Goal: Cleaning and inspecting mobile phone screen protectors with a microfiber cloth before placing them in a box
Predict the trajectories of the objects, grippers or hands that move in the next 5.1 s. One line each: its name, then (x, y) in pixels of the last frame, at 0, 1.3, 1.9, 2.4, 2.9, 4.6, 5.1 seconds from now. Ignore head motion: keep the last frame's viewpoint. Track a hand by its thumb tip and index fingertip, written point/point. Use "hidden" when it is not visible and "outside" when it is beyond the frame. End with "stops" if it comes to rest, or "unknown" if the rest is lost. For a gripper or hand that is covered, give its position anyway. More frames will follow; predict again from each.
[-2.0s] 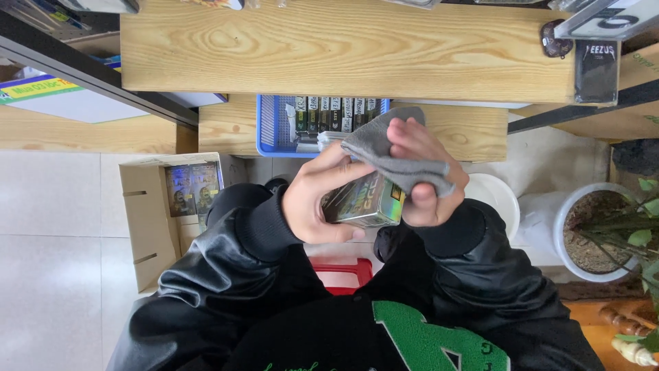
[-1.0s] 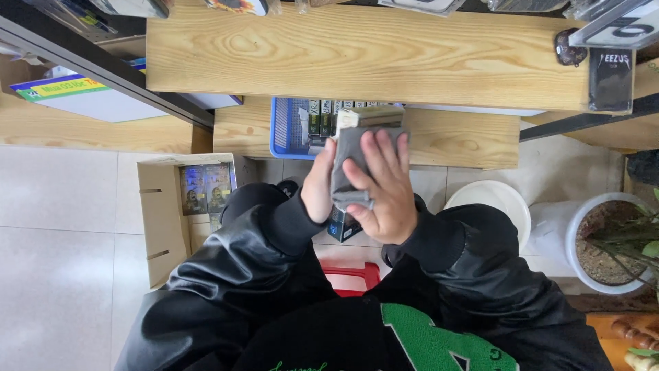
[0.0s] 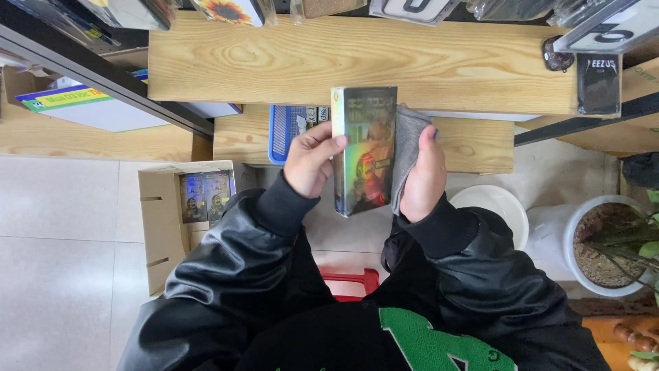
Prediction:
holographic screen protector box: (364, 150) (371, 179) (111, 259) (95, 255) (111, 255) (138, 235) (150, 236)
gray microfiber cloth: (409, 153) (420, 119) (491, 77) hidden hidden hidden hidden
left hand: (348, 137)/(352, 121) (331, 131)/(355, 119) (124, 217)/(143, 175) (159, 235)/(150, 229) (188, 250)/(180, 242) (211, 252)/(202, 227) (228, 243)/(206, 253)
right hand: (431, 123)/(399, 106) (463, 90)/(447, 88) (551, 57)/(511, 65) unknown

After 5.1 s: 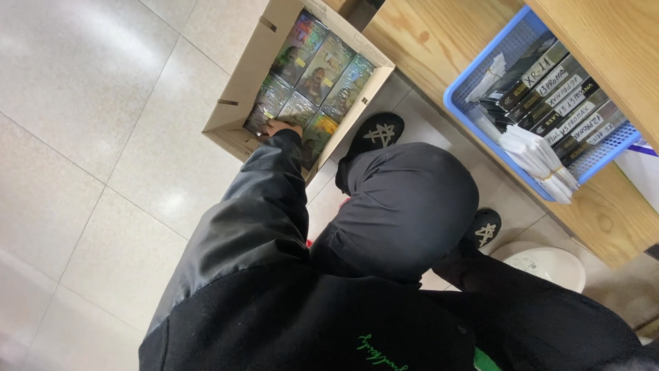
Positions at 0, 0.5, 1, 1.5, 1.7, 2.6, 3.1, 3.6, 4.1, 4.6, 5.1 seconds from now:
holographic screen protector box: (268, 106) (272, 124) (354, 147) stops
holographic screen protector box marked XR-11: (526, 78) (526, 78) (526, 78) (526, 78) (526, 78) (574, 93) (625, 227) outside outside outside outside
left hand: (297, 129)/(269, 124) (287, 139)/(266, 121) (318, 148)/(320, 133) (528, 95)/(514, 75) (566, 115)/(545, 88) (589, 97)/(564, 78) (640, 227)/(624, 186) outside outside outside outside

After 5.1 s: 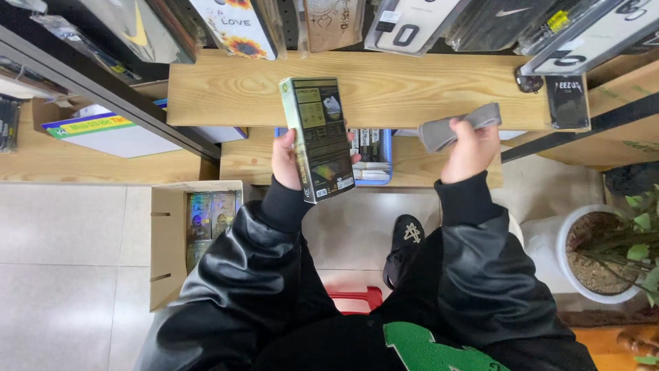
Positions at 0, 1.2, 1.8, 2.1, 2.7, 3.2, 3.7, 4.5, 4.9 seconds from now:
gray microfiber cloth: (457, 126) (380, 134) (353, 170) (386, 138) (380, 145) (338, 192) (354, 164) (379, 203) (354, 158)
holographic screen protector box marked XR-11: (318, 138) (363, 191) (358, 149) (368, 187) (366, 189) (341, 148) (357, 167) (372, 171) (350, 110)
left hand: (296, 131)/(331, 108) (349, 166)/(374, 179) (329, 133)/(368, 139) (359, 158)/(376, 141) (357, 161)/(375, 146) (307, 128)/(361, 130) (334, 153)/(369, 150) (343, 165)/(382, 152) (322, 102)/(359, 102)
right hand: (452, 124)/(467, 115) (355, 189)/(360, 133) (335, 226)/(325, 175) (364, 186)/(371, 129) (360, 186)/(373, 132) (321, 250)/(306, 206) (336, 209)/(330, 160) (348, 250)/(345, 198) (341, 204)/(327, 157)

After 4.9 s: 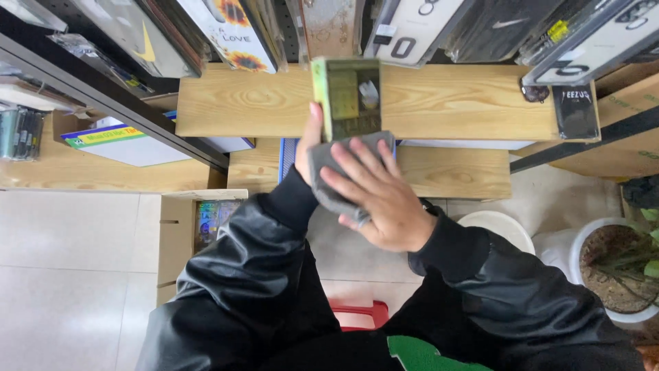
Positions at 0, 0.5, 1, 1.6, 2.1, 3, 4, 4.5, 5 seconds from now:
gray microfiber cloth: (348, 170) (342, 158) (372, 171) (375, 132) (343, 198) (403, 125) (401, 157) (400, 159) (402, 152)
holographic screen protector box marked XR-11: (349, 122) (340, 133) (310, 120) (370, 185) (336, 133) (376, 181) stops
left hand: (321, 114)/(359, 113) (317, 112)/(353, 108) (282, 100)/(311, 90) (352, 149)/(372, 130) (306, 111)/(353, 115) (373, 167)/(385, 139) (385, 191)/(392, 145) (381, 192)/(389, 142) (379, 193)/(386, 139)
right hand: (336, 215)/(321, 169) (329, 209)/(313, 162) (398, 164)/(362, 142) (364, 188)/(369, 121) (334, 246)/(314, 206) (410, 131)/(401, 92) (424, 207)/(385, 159) (421, 201)/(388, 153) (418, 191)/(390, 142)

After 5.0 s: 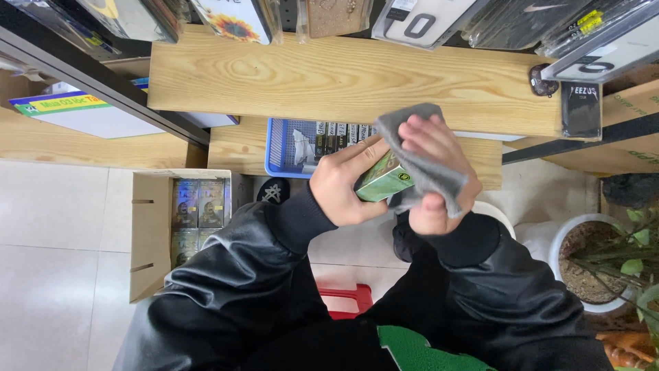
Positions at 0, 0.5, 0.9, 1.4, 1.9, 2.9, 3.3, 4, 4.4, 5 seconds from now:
gray microfiber cloth: (420, 157) (429, 139) (437, 127) (432, 143) (418, 140) (432, 121) (404, 148) (363, 176) (421, 126) (384, 152)
holographic screen protector box marked XR-11: (385, 177) (390, 172) (396, 152) (386, 168) (341, 121) (356, 125) (355, 135) (309, 103) (371, 147) (334, 116)
left hand: (383, 194)/(398, 136) (387, 198)/(403, 134) (378, 190)/(392, 127) (386, 195)/(398, 128) (328, 116)/(345, 90) (350, 121)/(353, 108) (358, 132)/(354, 108) (305, 100)/(303, 83) (375, 154)/(356, 104) (336, 118)/(321, 81)
right hand: (437, 206)/(404, 142) (444, 168)/(411, 125) (460, 112)/(435, 111) (448, 171)/(410, 122) (444, 146)/(421, 110) (481, 102)/(460, 99) (414, 175)/(389, 118) (354, 209)/(354, 149) (421, 156)/(424, 90) (371, 176)/(386, 121)

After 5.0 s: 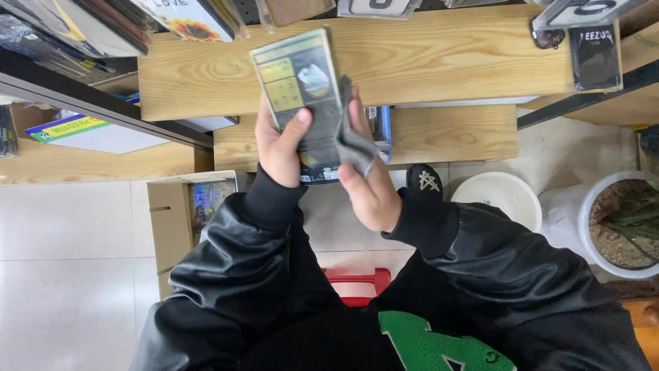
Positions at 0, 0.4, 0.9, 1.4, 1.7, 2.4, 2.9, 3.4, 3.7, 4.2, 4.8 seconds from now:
gray microfiber cloth: (353, 136) (352, 165) (391, 105) (330, 160) (346, 138) (336, 158) (388, 119) (358, 143) (382, 130) (390, 122) (337, 165)
holographic screen protector box marked XR-11: (304, 105) (260, 86) (340, 129) (256, 92) (291, 104) (263, 98) (310, 107) (276, 92) (302, 113) (306, 117) (291, 104)
left hand: (305, 107)/(286, 71) (241, 84)/(242, 63) (347, 136)/(317, 82) (257, 92)/(240, 64) (302, 115)/(271, 72) (261, 98)/(225, 78) (315, 131)/(297, 93) (281, 111)/(294, 86) (301, 125)/(322, 106) (317, 137)/(322, 112) (277, 105)/(314, 93)
right hand: (342, 162)/(351, 103) (365, 158)/(350, 135) (401, 130)/(387, 53) (328, 178)/(318, 124) (345, 156)/(338, 89) (331, 165)/(322, 116) (420, 83)/(387, 54) (347, 183)/(349, 117) (366, 184)/(369, 109) (376, 175)/(388, 97) (327, 208)/(323, 156)

